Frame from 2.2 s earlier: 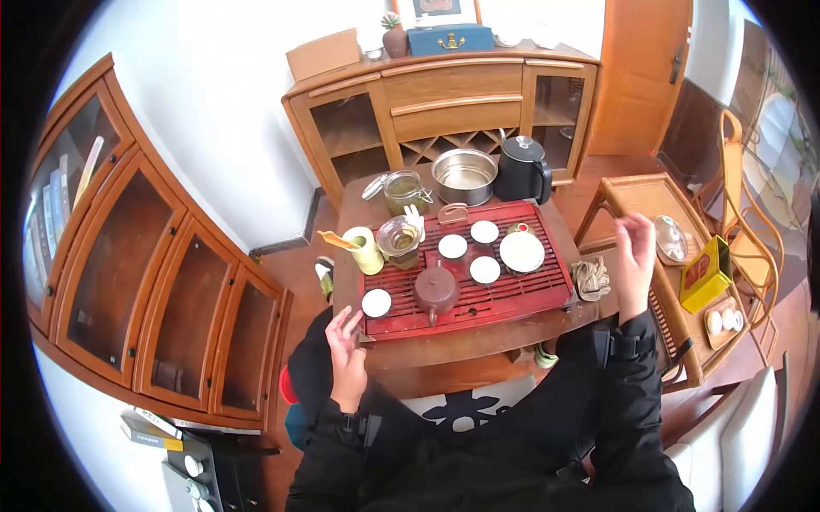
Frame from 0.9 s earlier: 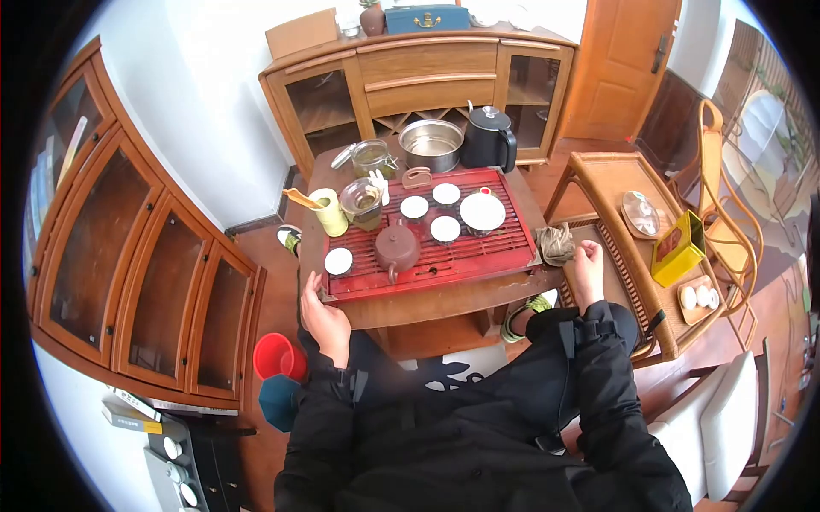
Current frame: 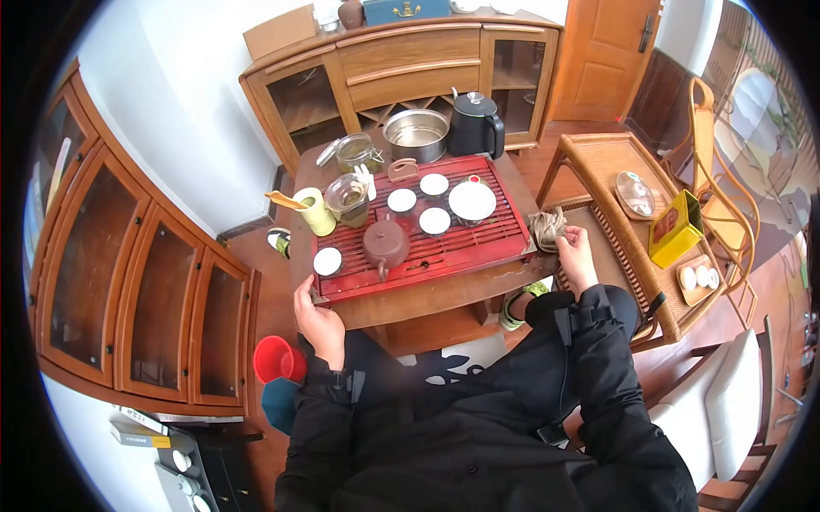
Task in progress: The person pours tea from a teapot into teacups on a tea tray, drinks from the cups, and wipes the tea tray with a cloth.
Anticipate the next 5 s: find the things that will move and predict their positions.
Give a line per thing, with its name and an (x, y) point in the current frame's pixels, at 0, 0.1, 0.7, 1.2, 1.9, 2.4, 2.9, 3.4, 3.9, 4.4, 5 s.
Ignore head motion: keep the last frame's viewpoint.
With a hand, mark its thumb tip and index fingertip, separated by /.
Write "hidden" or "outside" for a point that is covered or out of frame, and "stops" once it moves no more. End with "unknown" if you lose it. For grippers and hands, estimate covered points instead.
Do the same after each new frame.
crumpled beige cloth: (547, 229) (547, 229) (548, 227) (540, 221) (530, 210) stops
left hand: (317, 308)/(311, 279) (316, 308)/(311, 280) (316, 308)/(310, 279) (315, 309)/(310, 279) (316, 309)/(310, 279) (315, 308)/(311, 277) (292, 299)/(286, 276) (298, 284)/(290, 283) (299, 282)/(292, 280) (298, 279)/(291, 275) (293, 278)/(290, 278)
right hand: (559, 237)/(566, 229) (558, 238)/(566, 229) (557, 239)/(569, 229) (549, 238)/(550, 225) (536, 225)/(535, 217) (550, 221)/(557, 211) (563, 237)/(552, 239) (552, 243)/(536, 245) (555, 250)/(540, 251) (553, 240)/(540, 247) (568, 253)/(559, 256)

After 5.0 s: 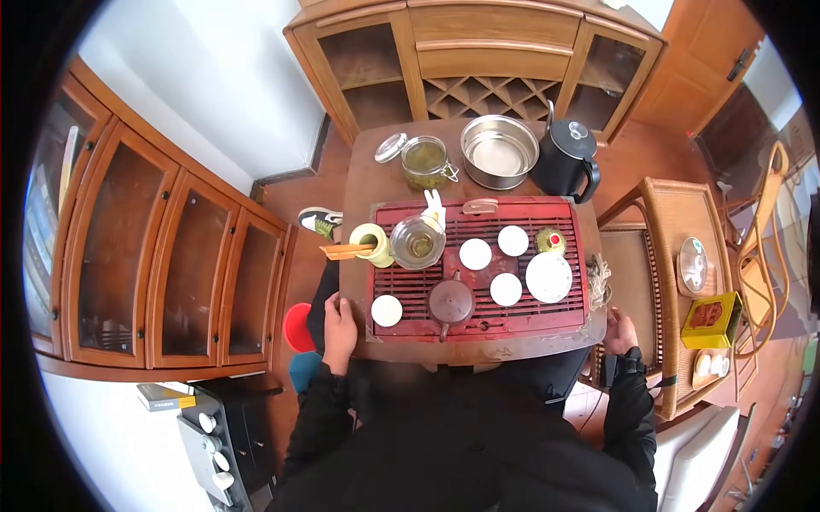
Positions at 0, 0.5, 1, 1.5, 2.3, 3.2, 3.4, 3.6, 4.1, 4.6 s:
left hand: (343, 299)/(338, 292) (339, 273)/(342, 271) (334, 263)/(345, 263) (329, 262)/(344, 264) (323, 268)/(335, 266) (325, 272)/(338, 268) (326, 272)/(339, 268) (327, 276)/(339, 272) (332, 304)/(340, 296) (338, 306)/(345, 300)
right hand: (614, 307)/(604, 306) (605, 280)/(591, 276) (605, 279)/(593, 278) (604, 282)/(593, 280) (609, 280)/(602, 279) (629, 285)/(637, 283) (632, 291)/(641, 289) (634, 301)/(645, 297) (638, 334)/(651, 324) (647, 328)/(667, 318)

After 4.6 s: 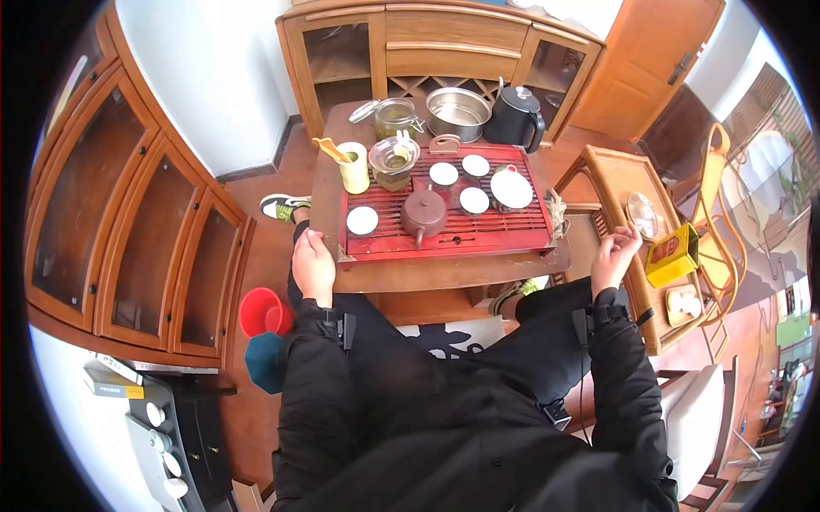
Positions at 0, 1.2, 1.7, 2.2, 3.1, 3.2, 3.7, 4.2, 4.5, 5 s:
left hand: (310, 232)/(315, 234) (323, 235)/(320, 236) stops
right hand: (611, 238)/(627, 222) (559, 204)/(573, 187) (553, 206)/(560, 192) (552, 207)/(557, 194) stops

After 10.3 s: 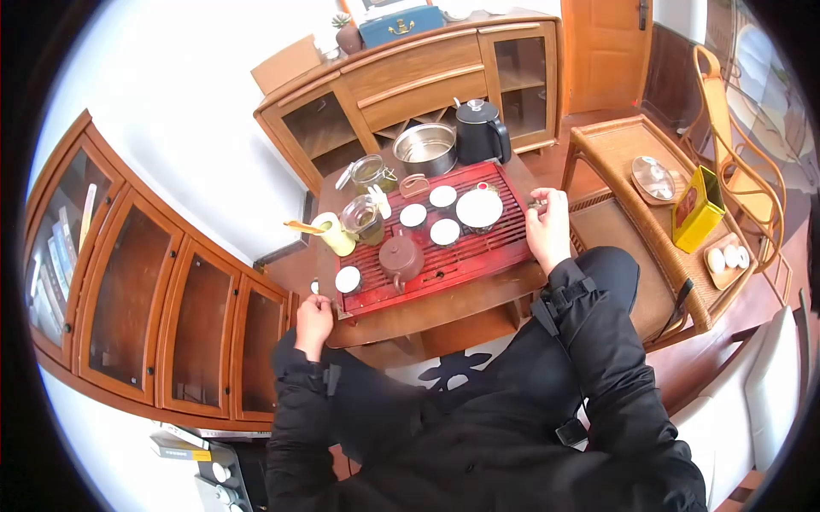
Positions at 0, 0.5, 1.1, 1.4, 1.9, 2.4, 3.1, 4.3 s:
left hand: (325, 300)/(326, 300) (304, 244)/(306, 238) (289, 222)/(295, 223) (277, 219)/(291, 218) (268, 222)/(284, 210) (313, 235)/(268, 210) (302, 249)/(260, 230) (350, 256)/(348, 247)
right hand: (535, 212)/(536, 198) (531, 214)/(527, 201) (515, 171)/(513, 163) (499, 182)/(503, 178) (470, 231)/(479, 191) (468, 230)/(483, 192) (460, 223)/(475, 188) (420, 316)/(402, 292)

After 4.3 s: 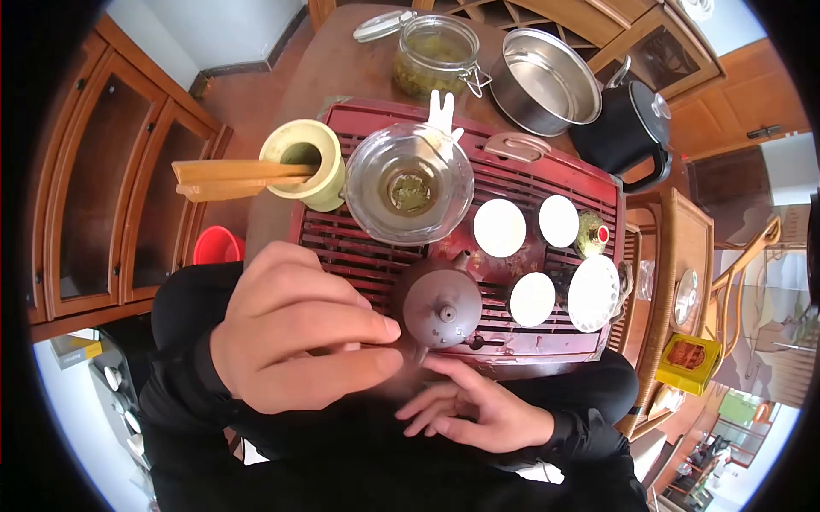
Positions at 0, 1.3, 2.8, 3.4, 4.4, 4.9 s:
brown clay teapot: (438, 305) (417, 333) (335, 337) (338, 337) (329, 324) (328, 328)
left hand: (362, 337)/(377, 358) (319, 343)/(303, 224) (308, 328)/(297, 291) (305, 326)/(299, 289) (304, 326)/(310, 279) unknown
right hand: (437, 427)/(415, 360) (482, 403)/(450, 368) (346, 403)/(411, 374) (335, 404)/(416, 349) (321, 402)/(409, 352) (322, 401)/(404, 355)

